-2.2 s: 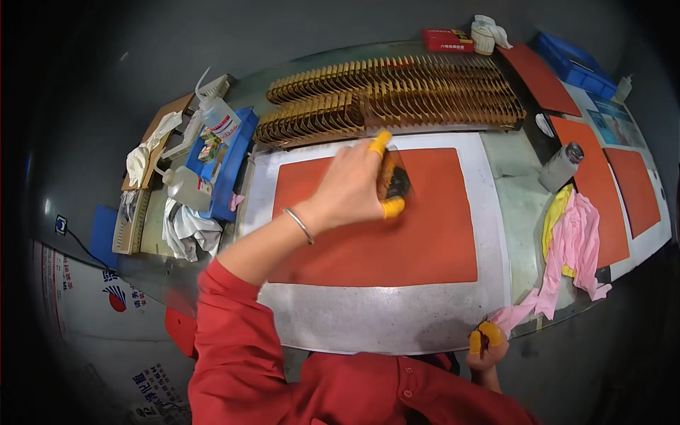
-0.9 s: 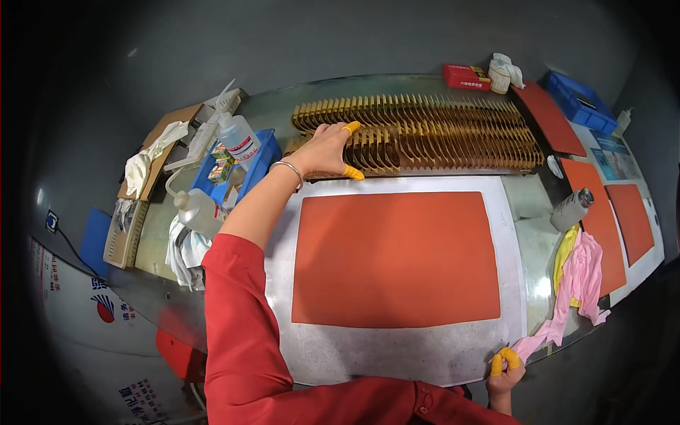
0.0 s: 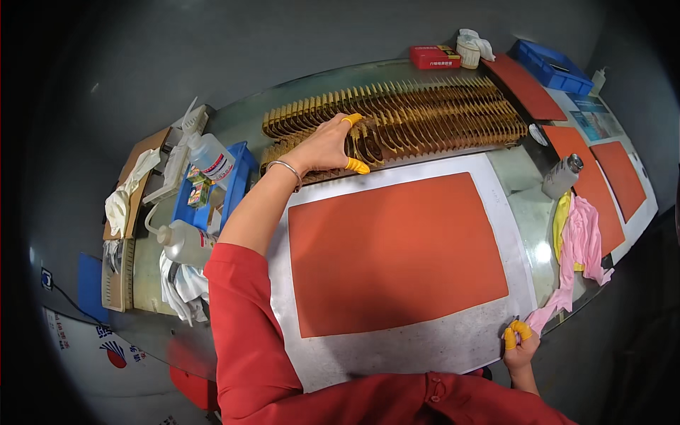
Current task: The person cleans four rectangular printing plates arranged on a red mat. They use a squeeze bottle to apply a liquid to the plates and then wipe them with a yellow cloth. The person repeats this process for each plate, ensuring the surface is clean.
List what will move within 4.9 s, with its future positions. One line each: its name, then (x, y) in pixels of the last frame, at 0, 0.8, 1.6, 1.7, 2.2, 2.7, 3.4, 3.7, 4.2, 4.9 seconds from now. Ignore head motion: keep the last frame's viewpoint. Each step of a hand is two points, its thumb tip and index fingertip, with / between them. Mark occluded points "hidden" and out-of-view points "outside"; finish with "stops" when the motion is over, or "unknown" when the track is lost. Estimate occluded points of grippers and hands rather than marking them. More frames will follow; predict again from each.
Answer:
amber plate with black circular pattern: hidden hidden hidden hidden hidden hidden hidden hidden (403, 188) (467, 262)
amber plate with black circular pattern: hidden hidden hidden hidden hidden hidden hidden hidden (406, 188) (430, 268)
amber plate with black circular pattern: hidden hidden hidden hidden hidden hidden hidden hidden (407, 188) (428, 267)
amber plate with black circular pattern: hidden hidden hidden hidden hidden hidden hidden hidden (399, 188) (422, 265)
amber plate with black circular pattern: hidden hidden hidden hidden hidden hidden hidden hidden (395, 188) (419, 264)
left hand: (364, 172)/(358, 117) (344, 176)/(343, 120) (361, 179)/(357, 115) (365, 174)/(358, 112) (337, 173)/(346, 120) (349, 176)/(346, 114) (375, 167)/(366, 117) (381, 164)/(367, 119) (410, 220)/(409, 150) (409, 290)/(424, 229)

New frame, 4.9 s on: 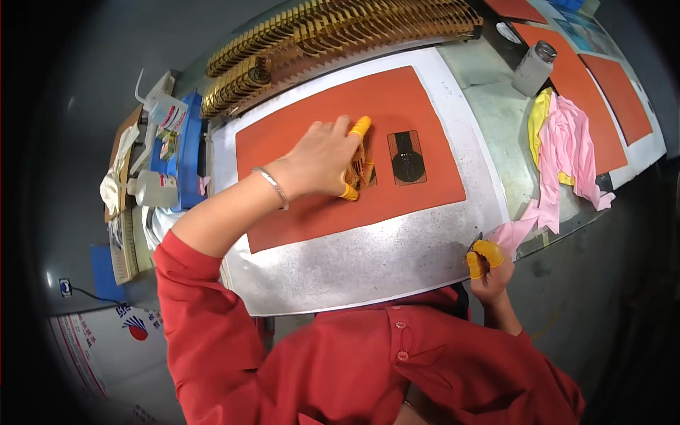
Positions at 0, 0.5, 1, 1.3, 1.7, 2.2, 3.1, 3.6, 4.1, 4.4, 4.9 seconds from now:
amber plate with black circular pattern: (360, 165) (323, 177) (316, 175) stops
amber plate with black circular pattern: (359, 165) (312, 181) (301, 190) (293, 189) (282, 182) stops
amber plate with black circular pattern: (358, 165) (311, 181) (291, 193) (288, 189) (261, 203) stops
small round grey pad: (475, 244) (485, 240) (479, 228) (426, 204) (407, 212) (280, 230) (149, 139) (146, 143) (176, 112) (274, 195) hidden
small pink cloth: (512, 234) (517, 229) (496, 235) (435, 237) (427, 256) (349, 209) (182, 160) (179, 163) (219, 131) (332, 181) (340, 196)
translucent squeeze bottle: (154, 189) (154, 189) (154, 189) (154, 189) (154, 189) (154, 189) (167, 179) (168, 179) (168, 187) stops
left hand: (348, 194)/(358, 127) (306, 220)/(302, 148) (305, 218)/(279, 164) (305, 202)/(295, 162) (425, 257)/(414, 237) (298, 238)/(281, 208) (179, 181)/(162, 184) (178, 182)/(166, 185) (182, 205)/(162, 201) (224, 187)/(214, 174) (223, 188)/(219, 181)
right hand: (466, 252)/(474, 247) (477, 248)/(482, 243) (490, 219)/(481, 214) (444, 185)/(433, 196) (416, 191)/(404, 195) (279, 230)/(274, 228) (150, 131)/(141, 134) (147, 133)/(138, 137) (167, 100)/(173, 110) (268, 193)/(275, 187) (283, 205)/(286, 199)

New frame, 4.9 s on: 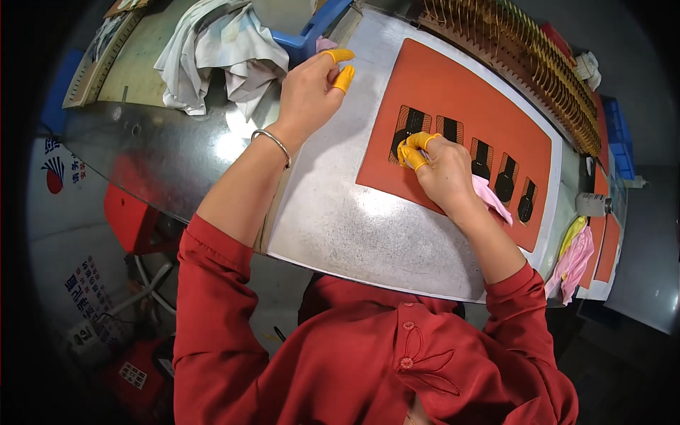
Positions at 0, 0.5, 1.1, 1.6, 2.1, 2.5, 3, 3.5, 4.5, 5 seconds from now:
small pink cloth: (490, 198) (490, 196) (495, 184) (497, 184) (497, 195) (496, 197) (499, 192) (501, 176) (511, 171) (512, 162)
left hand: (345, 72)/(345, 60) (332, 57)/(325, 64) (319, 57)/(318, 63) (320, 55)/(323, 61) (320, 56)/(323, 60) (325, 56)/(325, 63) (322, 56)/(324, 62) (320, 60)/(325, 65) (324, 66)/(331, 69) (329, 62)/(331, 69)
right hand: (408, 151)/(412, 147) (408, 147)/(409, 141) (411, 135)/(413, 131) (412, 138)/(413, 133) (409, 154)/(412, 149) (408, 158)/(418, 158) (416, 155)/(416, 148) (418, 138)/(418, 131) (421, 113)/(421, 109) (422, 111)/(422, 107)

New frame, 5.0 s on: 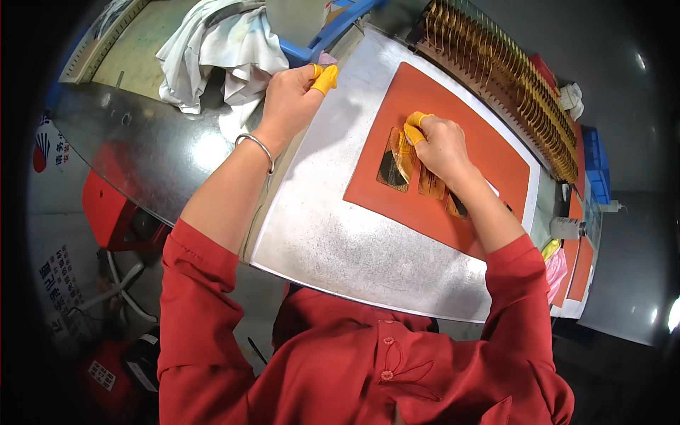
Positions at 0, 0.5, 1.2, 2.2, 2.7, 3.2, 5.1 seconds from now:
small pink cloth: (492, 188) (492, 183) (470, 170) (473, 195) (443, 125) (386, 33) (492, 237)
translucent squeeze bottle: (295, 18) (295, 18) (295, 18) (295, 18) (295, 18) (296, 3) (295, 3)
left hand: (328, 78)/(328, 85) (329, 78)/(326, 85) (320, 84)/(328, 87) (335, 79)/(328, 88) (282, 33)/(251, 11) (319, 19)/outside (341, 95)/(346, 74)
right hand: (410, 135)/(410, 131) (415, 141)/(414, 136) (404, 148)/(403, 142) (396, 170)/(396, 162) (410, 157)/(405, 158) outside (430, 180)/(428, 175)

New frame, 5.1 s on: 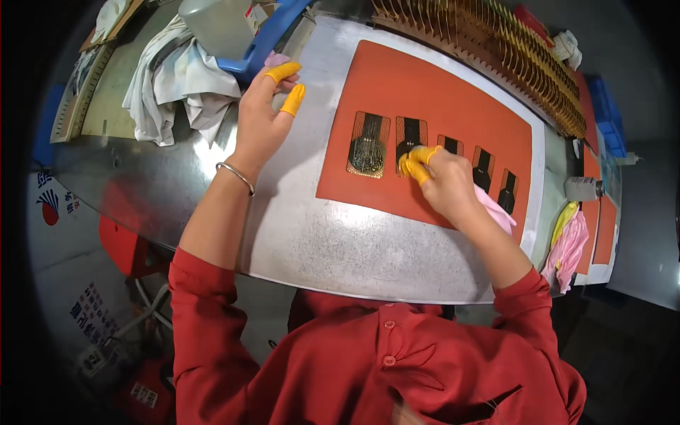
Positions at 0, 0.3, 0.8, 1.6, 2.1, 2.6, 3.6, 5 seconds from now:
small pink cloth: (493, 209) (492, 202) (490, 180) (490, 194) (496, 206) (496, 198) (502, 162) (504, 152)
right hand: (415, 156)/(413, 151) (414, 151)/(413, 145) (414, 137)/(415, 133) (413, 151)/(414, 148) (415, 168)/(418, 163) (416, 165)/(420, 160) (421, 147)/(422, 144) (421, 123)/(419, 118)

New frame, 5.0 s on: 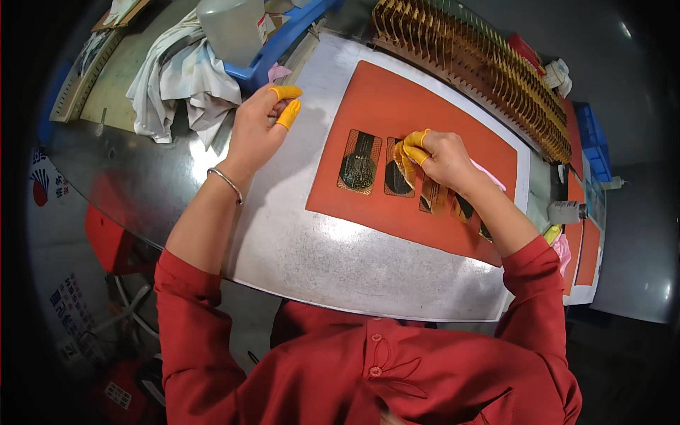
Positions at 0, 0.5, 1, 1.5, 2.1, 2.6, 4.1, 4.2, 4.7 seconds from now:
small round grey pad: hidden hidden hidden hidden (423, 98) outside hidden (434, 196) hidden
small pink cloth: (489, 176) (481, 173) (468, 184) (478, 189) (457, 171) (313, 26) (495, 248) (503, 246) (492, 252)
translucent squeeze bottle: (234, 29) (234, 29) (234, 29) (234, 29) (234, 29) (239, 25) (239, 14) stops
left hand: (296, 107)/(297, 96) (294, 108)/(298, 98) (289, 106)/(292, 96) (298, 110)/(301, 99) (228, 57)/(186, 36) (258, 36)/(220, 19) (292, 85)/(263, 43) (298, 89)/(271, 46) (286, 92)/(269, 53)
right hand: (411, 146)/(409, 141) (401, 166)/(401, 160) (387, 188)/(390, 183) (396, 169)/(398, 163) (415, 83)/(411, 96) outside (464, 184)/(462, 190) (439, 199)/(442, 195) (431, 195)/(433, 192)

